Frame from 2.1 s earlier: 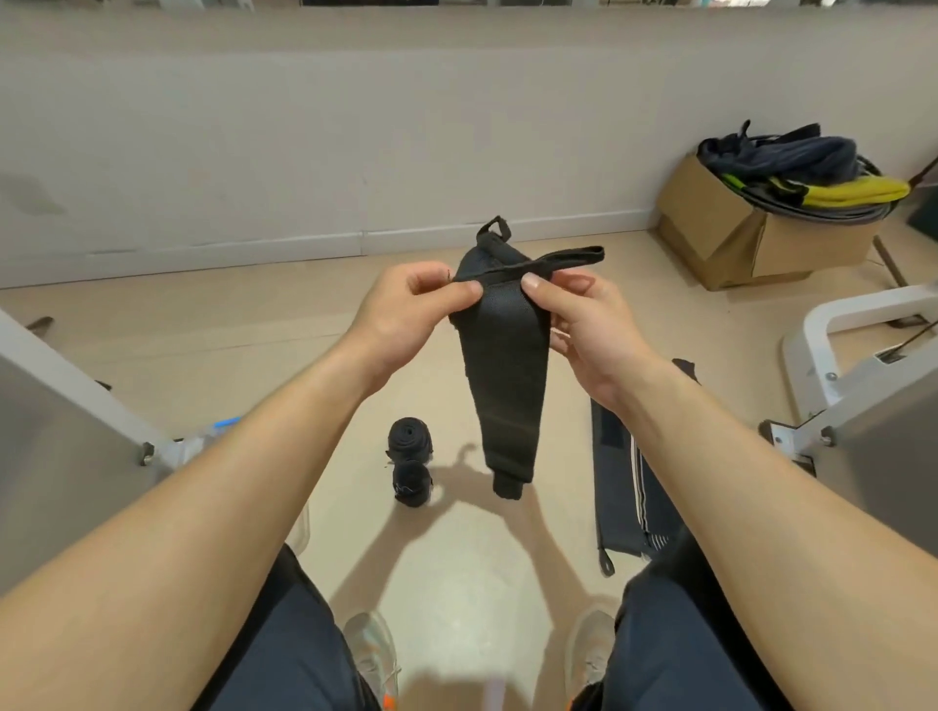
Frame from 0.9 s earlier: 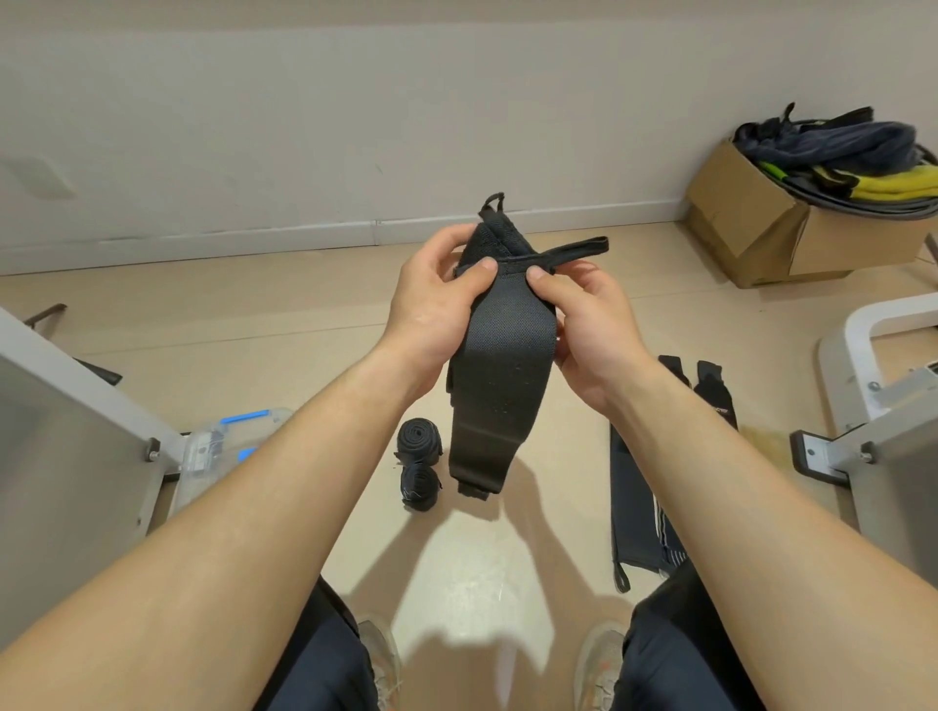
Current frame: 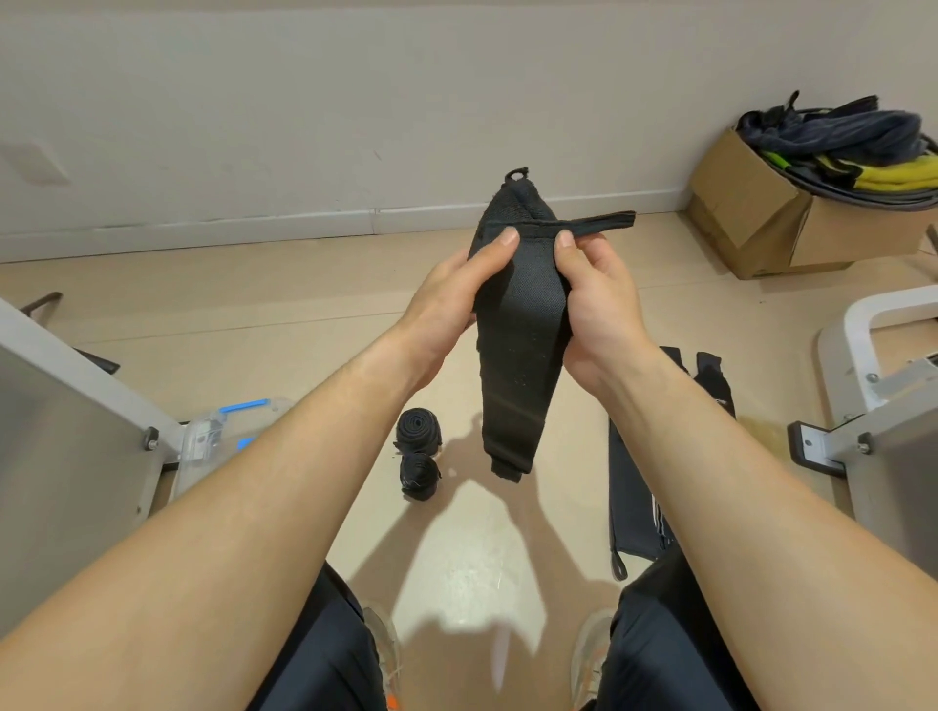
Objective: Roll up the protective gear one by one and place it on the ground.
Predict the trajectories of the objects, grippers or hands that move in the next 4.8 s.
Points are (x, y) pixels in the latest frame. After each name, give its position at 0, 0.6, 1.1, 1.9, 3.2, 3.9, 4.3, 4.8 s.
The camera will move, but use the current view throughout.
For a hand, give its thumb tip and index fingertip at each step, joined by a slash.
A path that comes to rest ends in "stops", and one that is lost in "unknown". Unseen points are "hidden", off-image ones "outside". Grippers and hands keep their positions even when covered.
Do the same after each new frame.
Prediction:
black wrist wrap: (520, 323) (544, 343) (519, 334) (503, 374) (507, 362) (502, 379) (503, 367) (500, 368)
left hand: (516, 237)/(531, 254) (538, 352)/(547, 338) (504, 242)/(518, 246) (512, 255)/(520, 253) (516, 255)/(509, 234) (499, 253)/(486, 254) (517, 286)/(497, 259) (494, 284)/(494, 252)
right hand: (554, 241)/(538, 247) (606, 223)/(594, 234) (541, 241)/(545, 230) (531, 230)/(524, 240) (520, 257)/(539, 244) (508, 254)/(530, 254) (515, 264)/(517, 263) (508, 284)/(514, 257)

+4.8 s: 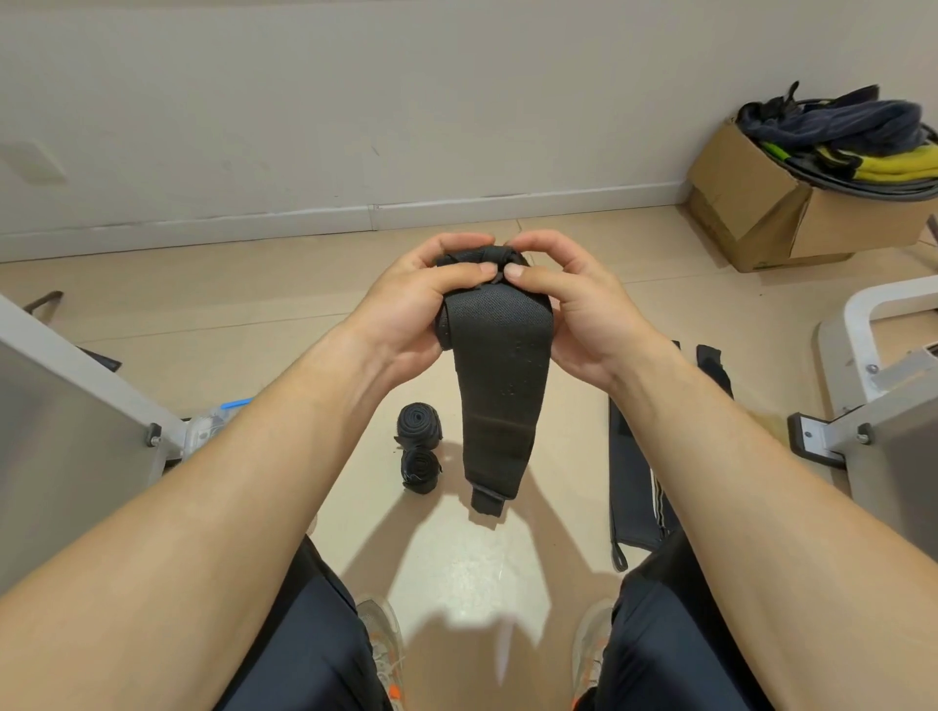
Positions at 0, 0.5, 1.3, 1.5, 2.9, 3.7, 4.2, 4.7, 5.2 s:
black wrist wrap: (498, 359) (495, 376) (502, 372) (501, 380) (496, 350) (487, 362) (491, 340) (488, 355) (487, 360)
left hand: (492, 275)/(492, 244) (501, 265)/(506, 267) (495, 281)/(491, 242) (504, 286)/(486, 246) (493, 260)/(482, 265) (485, 244)/(478, 270) (495, 265)/(486, 253) (495, 279)/(486, 259) (480, 239)/(479, 269)
right hand: (506, 275)/(511, 248) (510, 300)/(517, 272) (517, 235)/(499, 266) (508, 242)/(501, 270) (513, 258)/(503, 251) (511, 262)/(496, 264) (512, 252)/(487, 259) (519, 239)/(475, 274) (500, 263)/(497, 261)

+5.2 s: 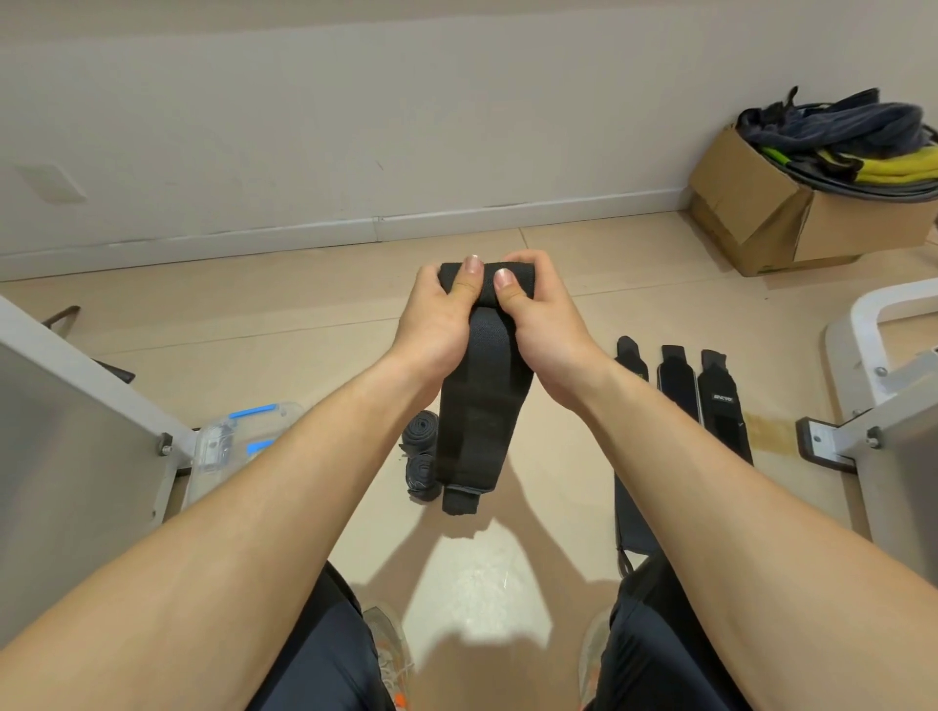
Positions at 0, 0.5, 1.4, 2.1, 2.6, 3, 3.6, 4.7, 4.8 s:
black wrist wrap: (484, 367) (494, 347) (484, 362) (483, 364) (502, 373) (500, 370) (502, 368) (495, 348) (489, 344)
left hand: (475, 249)/(475, 278) (491, 271)/(489, 252) (486, 288)/(477, 263) (471, 263)/(466, 251) (476, 289)/(457, 280) (473, 288)/(443, 293) (489, 302)/(470, 269) (483, 264)/(489, 291) (473, 269)/(474, 280)
right hand: (495, 272)/(492, 270) (519, 252)/(483, 280) (500, 248)/(486, 266) (489, 272)/(492, 261) (489, 285)/(483, 278) (476, 297)/(476, 322) (482, 330)/(475, 325) (508, 288)/(493, 281) (502, 285)/(484, 277)

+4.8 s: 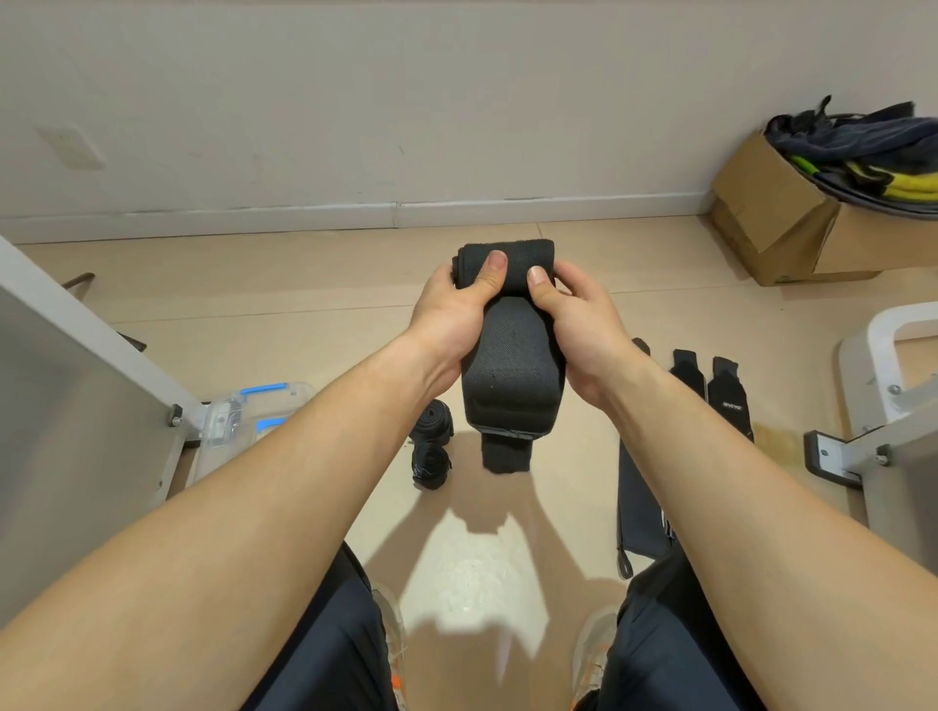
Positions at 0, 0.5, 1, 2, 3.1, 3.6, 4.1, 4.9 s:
black wrist wrap: (511, 334) (519, 333) (514, 327) (520, 318) (467, 281) (474, 269) (504, 288) (513, 271)
left hand: (502, 258)/(500, 269) (519, 289)/(505, 259) (510, 244)/(523, 282) (512, 238)/(541, 279) (444, 246)/(439, 248) (463, 258)/(432, 235) (490, 292)/(480, 257) (522, 296)/(497, 241)
right hand: (529, 276)/(511, 267) (530, 260)/(525, 267) (517, 282)/(522, 256) (522, 266)/(525, 268) (486, 319)/(504, 336) (530, 298)/(538, 308) (538, 277)/(548, 293) (549, 273)/(543, 284)

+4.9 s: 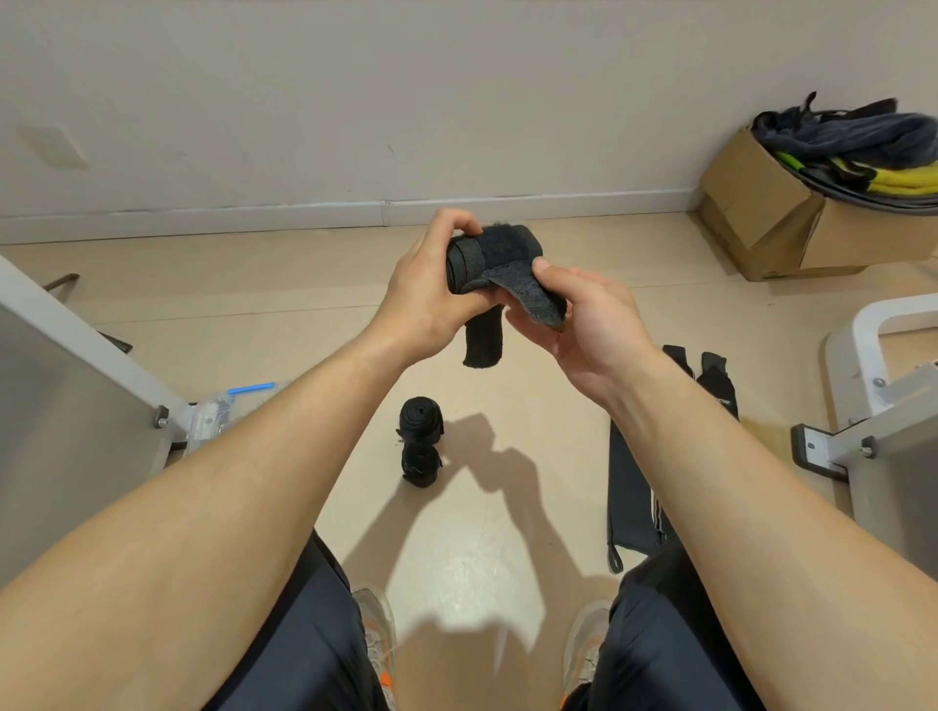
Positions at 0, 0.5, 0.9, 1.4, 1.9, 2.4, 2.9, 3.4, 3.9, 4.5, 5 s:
black wrist wrap: (495, 267) (489, 269) (493, 284) (504, 292) (530, 311) (539, 312) (524, 289) (465, 268) (496, 276) (486, 272) (485, 271)
left hand: (505, 292)/(480, 237) (499, 294)/(476, 247) (506, 311)/(488, 263) (508, 323)/(495, 271) (532, 348)/(521, 286) (538, 347)/(546, 276) (525, 314)/(510, 255) (468, 273)/(432, 253) (478, 262)/(468, 254) (498, 263)/(471, 252) (495, 269)/(475, 256)
right hand: (531, 268)/(526, 280) (515, 295)/(507, 262) (513, 297)/(521, 284) (515, 287)/(537, 270) (538, 271)/(554, 279) (546, 276)/(539, 279) (571, 270)/(534, 297) (503, 302)/(502, 315) (515, 282)/(497, 297) (513, 303)/(491, 314) (525, 335)/(482, 324)

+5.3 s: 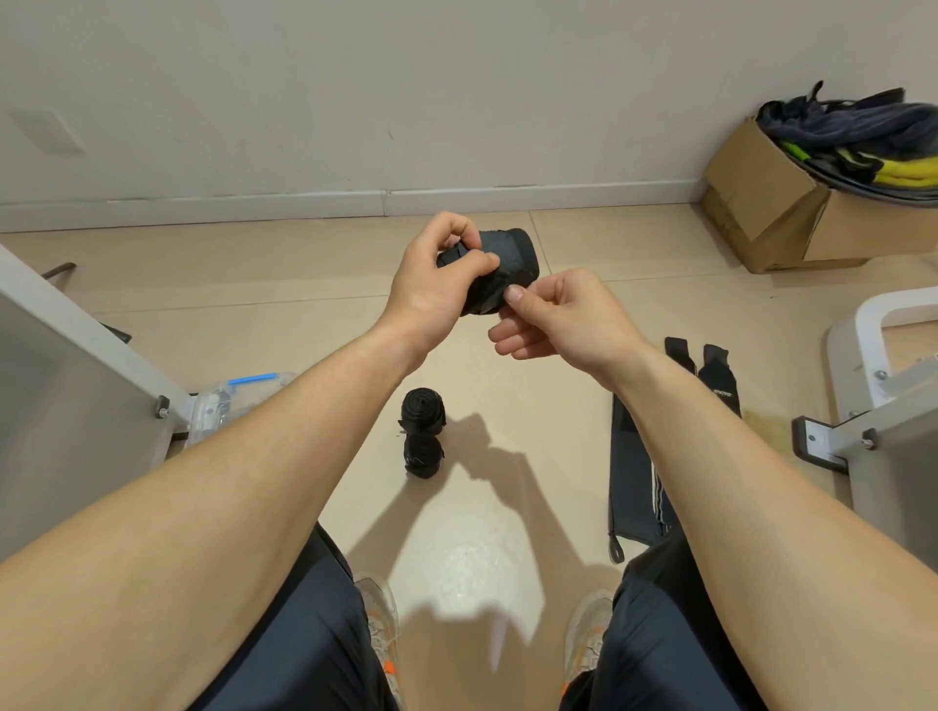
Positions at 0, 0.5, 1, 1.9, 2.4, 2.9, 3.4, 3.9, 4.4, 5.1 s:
black wrist wrap: (497, 265) (503, 284) (517, 304) (474, 369) (482, 440) (468, 442) (465, 453) stops
black wrist wrap with yellow logo: (629, 457) (629, 457) (629, 457) (629, 457) (629, 457) (629, 457) (629, 457) (629, 457) (663, 403) (664, 397)
left hand: (493, 256)/(479, 252) (538, 296)/(493, 261) (512, 256)/(503, 274) (449, 338)/(463, 357) (461, 441)/(470, 442) (459, 450)/(469, 447) (496, 447)/(503, 454) (604, 498)/(597, 487) (604, 502)/(595, 492) (602, 358)/(609, 361)
right hand: (510, 289)/(506, 321) (520, 254)/(533, 325) (525, 262)/(510, 277) (477, 341)/(475, 359) (467, 426)/(490, 426) (459, 427)/(475, 420) (548, 449)/(558, 443) (654, 513)/(663, 497) (623, 502)/(640, 508) (684, 394)/(646, 363)

